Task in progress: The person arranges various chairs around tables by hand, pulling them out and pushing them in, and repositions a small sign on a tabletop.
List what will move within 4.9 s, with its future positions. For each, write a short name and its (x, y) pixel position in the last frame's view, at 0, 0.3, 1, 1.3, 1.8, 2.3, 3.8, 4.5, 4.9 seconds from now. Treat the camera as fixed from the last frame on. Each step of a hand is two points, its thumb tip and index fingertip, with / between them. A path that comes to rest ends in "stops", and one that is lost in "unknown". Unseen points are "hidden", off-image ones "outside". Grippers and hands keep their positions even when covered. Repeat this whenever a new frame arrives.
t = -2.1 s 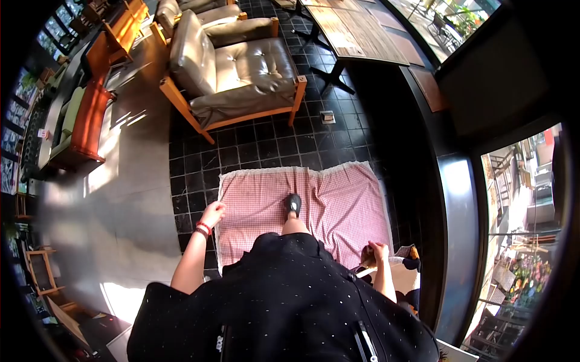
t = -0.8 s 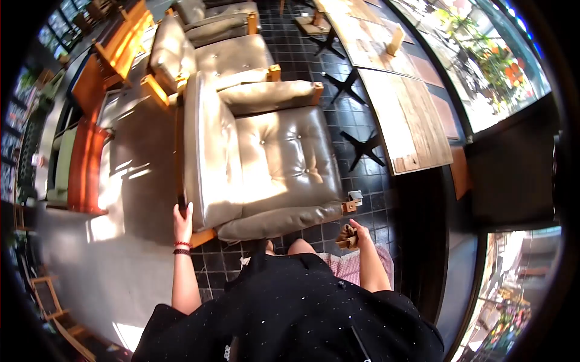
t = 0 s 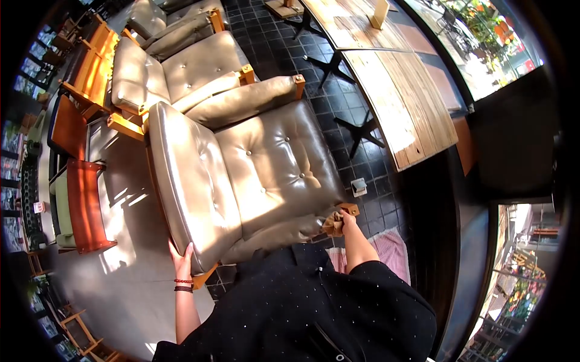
crumpled brown cloth: (333, 224) (332, 219) (304, 216) (215, 209) (175, 226) hidden (108, 127) (108, 123) (113, 112)
wood-framed leather armchair: (245, 181) (243, 170) (243, 168) (238, 160) stops
wood-framed leather armchair: (177, 81) (177, 81) (177, 81) (177, 81) (177, 81) (177, 81) (162, 69) (163, 70) (170, 60)
left hand: (191, 245)/(172, 237) (192, 239)/(172, 232) (184, 252)/(167, 239) (153, 289)/(150, 281) (126, 277)/(126, 272) (88, 202)/(91, 198) (117, 43)/(123, 51) (125, 51)/(127, 52) (133, 38)/(135, 41)
right hand: (339, 209)/(338, 212) (336, 206)/(337, 209) (302, 200)/(309, 199) (206, 190)/(212, 181) (162, 213)/(172, 201) (131, 157)/(140, 147) (119, 118)/(119, 120) (117, 118)/(117, 120) (124, 106)/(124, 108)

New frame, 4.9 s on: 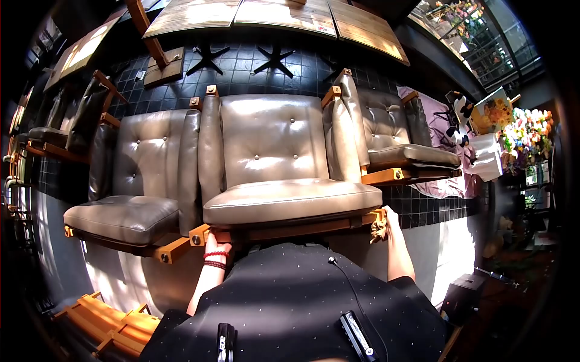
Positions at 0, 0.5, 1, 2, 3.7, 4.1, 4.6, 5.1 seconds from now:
crumpled brown cloth: (378, 230) (373, 196) (369, 178) (361, 168) (454, 181) (453, 179) (452, 178) (447, 180)
wood-framed leather armchair: (281, 172) (277, 143) (278, 129) (276, 111) (283, 118) stops
left hand: (213, 226)/(218, 224) (205, 181)/(211, 180) (199, 157)/(204, 154) (198, 133)/(207, 139) (389, 181)/(381, 177) (386, 174)/(375, 165) (373, 156)/(373, 151) (384, 156)/(370, 158)
right hand: (383, 207)/(380, 211) (379, 174)/(377, 179) (374, 157)/(374, 163) (371, 145)/(365, 157) (457, 167)/(455, 169) stops

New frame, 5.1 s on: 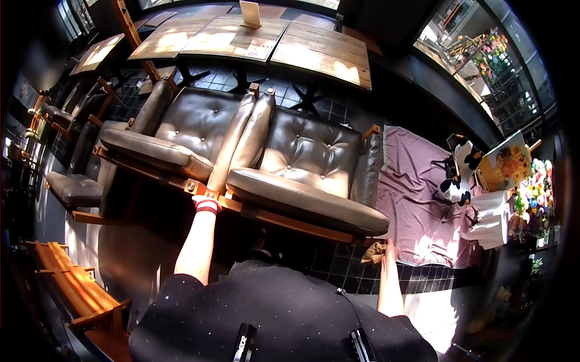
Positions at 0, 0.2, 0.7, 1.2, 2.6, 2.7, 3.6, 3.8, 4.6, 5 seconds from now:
crumpled brown cloth: (373, 253) (374, 252) (353, 263) (188, 245) (81, 227) (82, 227) (74, 219) (73, 207) (89, 161) (90, 153)
wood-framed leather armchair: (306, 172) (309, 171) (318, 176) stops
wood-framed leather armchair: (86, 176) (86, 176) (86, 176) (86, 176) (86, 176) (86, 176) (88, 168) (89, 161) (106, 125) (109, 120)
left hand: (227, 198)/(215, 196) (210, 181)/(210, 186) (174, 225)/(187, 224) (117, 296)/(117, 293) (37, 218)/(41, 217) (37, 207)/(43, 208) (49, 178)/(51, 178) (51, 166)/(54, 167) (65, 129)/(68, 132) (67, 124)/(70, 127)
right hand: (388, 238)/(388, 243) (389, 237)/(390, 242) (361, 252)/(353, 260) (185, 223)/(187, 233) (79, 210)/(82, 215) (80, 209)/(83, 213) (77, 208)/(78, 209) (76, 195)/(77, 197) (93, 149)/(94, 151) (95, 140)/(97, 143)

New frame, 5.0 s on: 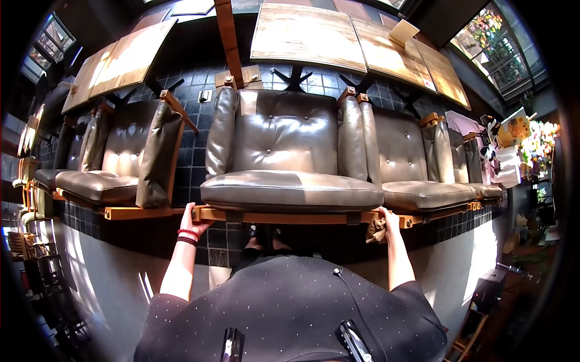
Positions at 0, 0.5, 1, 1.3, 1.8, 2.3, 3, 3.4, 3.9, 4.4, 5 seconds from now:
crumpled brown cloth: (376, 230) (377, 231) (376, 238) (379, 239) (370, 243) (369, 241) (373, 246) (337, 257) (218, 270) (101, 248) (52, 225)
wood-framed leather armchair: (288, 163) (289, 166) (289, 171) (292, 171) (292, 168) (294, 165) (179, 153) stops
left hand: (193, 202)/(201, 205) (195, 201)/(198, 203) (193, 204)/(196, 207) (196, 210)/(200, 212) (197, 210)/(199, 213) (199, 212)/(201, 215) (206, 258)/(209, 257) (199, 300)/(202, 295) (151, 331)/(153, 326) (108, 307)/(110, 304) (85, 289)/(86, 286)
right hand: (380, 209)/(380, 212) (379, 209)/(387, 214) (378, 216)/(386, 221) (381, 218)/(389, 224) (383, 222)/(386, 229) (384, 223)/(389, 225) (395, 234)/(386, 233) (341, 243)/(333, 250) (213, 255)/(212, 260) (91, 235)/(93, 237) (46, 217)/(47, 213)

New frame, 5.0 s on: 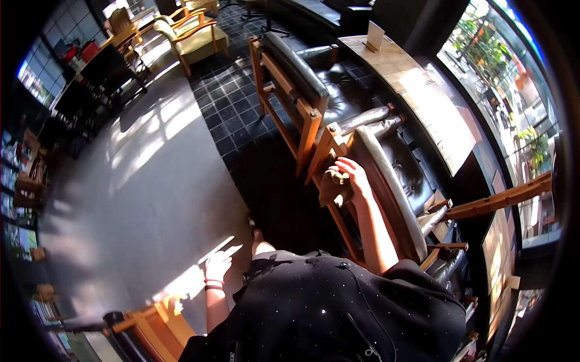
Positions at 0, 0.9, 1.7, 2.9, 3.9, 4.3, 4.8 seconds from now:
crumpled brown cloth: (334, 187) (304, 117) (300, 116) (298, 113) (280, 181) (296, 264) (388, 281)
wood-framed dark leather armchair: (304, 91) (315, 97) (312, 101) (306, 93) (311, 92) stops
left hand: (214, 250)/(220, 248) (231, 50)/(231, 53) (258, 42)/(259, 43) (251, 40)/(252, 41) (293, 33)/(297, 32) (330, 121)/(336, 118) (344, 138)/(341, 136)
right hand: (339, 164)/(338, 159) (319, 108)/(312, 110) (320, 110)/(319, 117) (318, 109)/(316, 112) (302, 190)/(292, 185) (315, 276)/(308, 273) (408, 279)/(399, 285)

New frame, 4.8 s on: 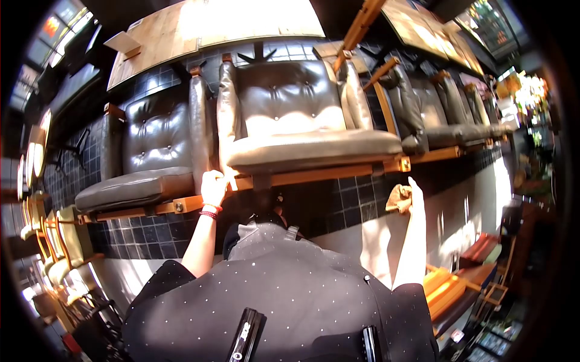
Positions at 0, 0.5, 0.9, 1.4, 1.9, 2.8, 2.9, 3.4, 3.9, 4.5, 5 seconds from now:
crumpled brown cloth: (399, 199) (399, 177) (399, 177) (398, 177) (403, 178) (402, 174) (402, 174) (399, 171) stops
left hand: (226, 177)/(222, 179) (222, 175)/(220, 180) (224, 184)/(220, 186) (221, 189)/(219, 190) (224, 186)/(220, 188) (221, 185)/(223, 186) (220, 185)/(222, 185) (216, 186)/(216, 191) (206, 195)/(188, 192) (214, 190)/(199, 186) (217, 194)/(198, 192)
right hand: (409, 177)/(409, 192) (399, 157)/(398, 159) (401, 161)/(399, 159) (401, 159)/(400, 157) (398, 159)/(398, 164) (395, 154)/(397, 159) (395, 153)/(396, 158) (391, 152)/(393, 158) (391, 154)/(395, 156) (393, 155)/(401, 156) (394, 155)/(402, 156)

